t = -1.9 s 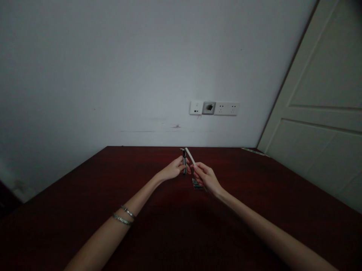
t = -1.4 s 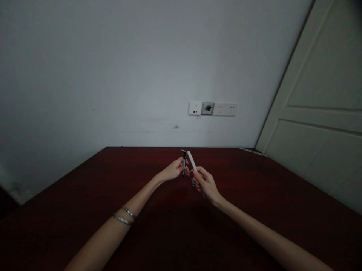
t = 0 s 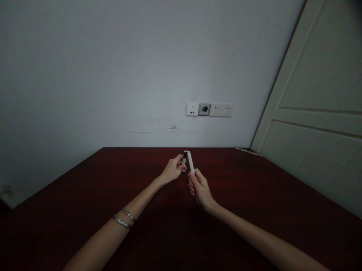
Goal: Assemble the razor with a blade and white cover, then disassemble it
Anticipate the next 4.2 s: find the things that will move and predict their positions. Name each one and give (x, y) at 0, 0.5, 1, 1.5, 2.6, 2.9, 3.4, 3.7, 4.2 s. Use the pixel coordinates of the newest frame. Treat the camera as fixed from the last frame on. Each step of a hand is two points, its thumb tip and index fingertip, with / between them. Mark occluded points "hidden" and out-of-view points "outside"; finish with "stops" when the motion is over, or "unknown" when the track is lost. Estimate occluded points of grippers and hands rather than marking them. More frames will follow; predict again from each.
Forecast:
white toothbrush: (193, 172) (189, 171) (187, 171) (199, 165) (199, 155) (204, 153) (205, 153) (195, 165) (193, 165)
right hand: (191, 171)/(190, 176) (187, 171)/(186, 176) (186, 173)/(185, 178) (199, 162)/(200, 172) (200, 154)/(200, 158) (203, 152)/(203, 156) (204, 152)/(205, 159) (193, 159)/(191, 166) (192, 165)/(190, 171)

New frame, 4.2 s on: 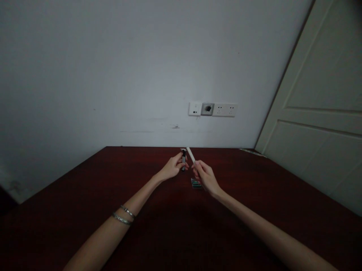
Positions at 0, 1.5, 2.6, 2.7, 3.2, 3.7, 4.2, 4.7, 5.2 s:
silver and black razor handle: (184, 160) (184, 160) (178, 157) (178, 157) (179, 159) (180, 159) (184, 164) (183, 163) (174, 156)
white toothbrush: (196, 165) (191, 165) (199, 161) (200, 159) (196, 162) (197, 160) (201, 153) (201, 153) (209, 171)
left hand: (185, 164)/(187, 160) (183, 164)/(187, 159) (180, 161)/(182, 156) (179, 160)/(182, 155) (177, 161)/(184, 158) (179, 159)/(184, 157) (185, 169)/(186, 166) (185, 169)/(185, 165) (177, 160)/(177, 157)
right hand: (195, 165)/(193, 171) (192, 165)/(189, 172) (199, 161)/(196, 167) (199, 159)/(198, 164) (197, 161)/(199, 168) (200, 159)/(200, 165) (202, 153)/(200, 156) (200, 153)/(199, 157) (210, 172)/(204, 172)

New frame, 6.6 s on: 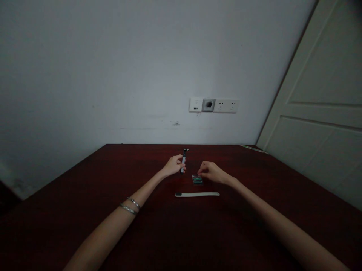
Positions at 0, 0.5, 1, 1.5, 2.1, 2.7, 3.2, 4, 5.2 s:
silver and black razor handle: (184, 162) (184, 164) (185, 164) (186, 163) (186, 161) (184, 158) (180, 152) (183, 155) (183, 158)
razor blade cartridge with green strip: (197, 181) (197, 180) (197, 180) (196, 173) (192, 166) (190, 163) (187, 156) (188, 143) (184, 146)
left hand: (185, 166)/(186, 163) (186, 168)/(186, 165) (187, 168)/(187, 164) (189, 167)/(187, 164) (190, 166)/(188, 162) (188, 164)/(187, 159) (185, 157)/(183, 153) (185, 163)/(183, 161) (187, 164)/(183, 165)
right hand: (200, 174)/(198, 175) (198, 178)/(196, 178) (198, 178)/(197, 179) (197, 172)/(198, 174) (194, 165)/(194, 167) (195, 165)/(191, 163) (195, 159)/(190, 158) (191, 144)/(189, 147) (187, 147)/(185, 150)

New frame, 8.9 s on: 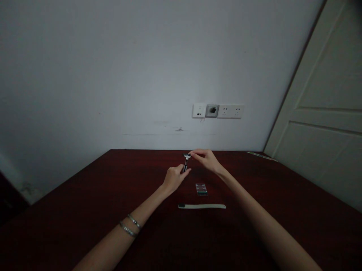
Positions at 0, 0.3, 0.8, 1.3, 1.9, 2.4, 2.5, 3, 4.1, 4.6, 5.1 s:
silver and black razor handle: (185, 166) (184, 166) (183, 166) (178, 161) (182, 168) (188, 177) (188, 181) (189, 186) (188, 189) stops
razor blade cartridge with green strip: (187, 154) (187, 154) (185, 156) (179, 148) (179, 152) (186, 163) (187, 167) (188, 173) (185, 174) stops
dark razor blade cartridge: hidden hidden hidden (178, 180) (178, 180) (178, 180) (178, 180) (178, 178) (185, 170) (189, 167) (189, 167)
left hand: (189, 170)/(185, 174) (189, 169)/(185, 174) (187, 168)/(184, 173) (182, 160)/(181, 160) (186, 164)/(185, 168) (180, 175)/(181, 172) (178, 177)/(180, 172) (175, 183)/(182, 167) (184, 175)/(184, 163) (185, 167)/(186, 162) (185, 166)/(189, 164)
right hand: (192, 155)/(188, 156) (192, 156)/(187, 157) (190, 157)/(185, 158) (190, 157)/(187, 158) (182, 175)/(184, 178) (185, 184)/(189, 183) (186, 186)/(190, 184) (185, 192)/(188, 187) (196, 169)/(194, 169) (197, 169)/(194, 168) (195, 167)/(192, 166)

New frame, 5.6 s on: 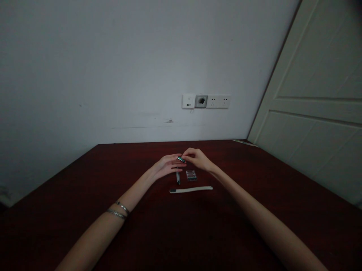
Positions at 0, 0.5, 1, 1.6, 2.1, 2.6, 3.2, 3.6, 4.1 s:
silver and black razor handle: (178, 176) (178, 176) (178, 176) (178, 176) (178, 176) (178, 176) (176, 174) (196, 159) (228, 166)
razor blade cartridge with green strip: (175, 163) (175, 163) (175, 163) (175, 163) (175, 163) (175, 163) (173, 164) (193, 150) (223, 157)
dark razor blade cartridge: (181, 160) (190, 160) (191, 174) stops
left hand: (177, 158)/(182, 155) (181, 165)/(181, 155) (189, 181)/(191, 168) (189, 181)/(191, 166) (190, 181)/(191, 166) (172, 155)/(174, 150) (165, 158)/(169, 154) (178, 166)/(180, 160) (191, 181)/(193, 167)
right hand: (183, 157)/(182, 159) (191, 158)/(191, 160) (192, 169)/(191, 172) (192, 172)/(192, 174) (192, 171)/(191, 173) (178, 170)/(180, 170) (176, 175)/(176, 171) (196, 161)/(197, 164) (227, 167)/(228, 169)

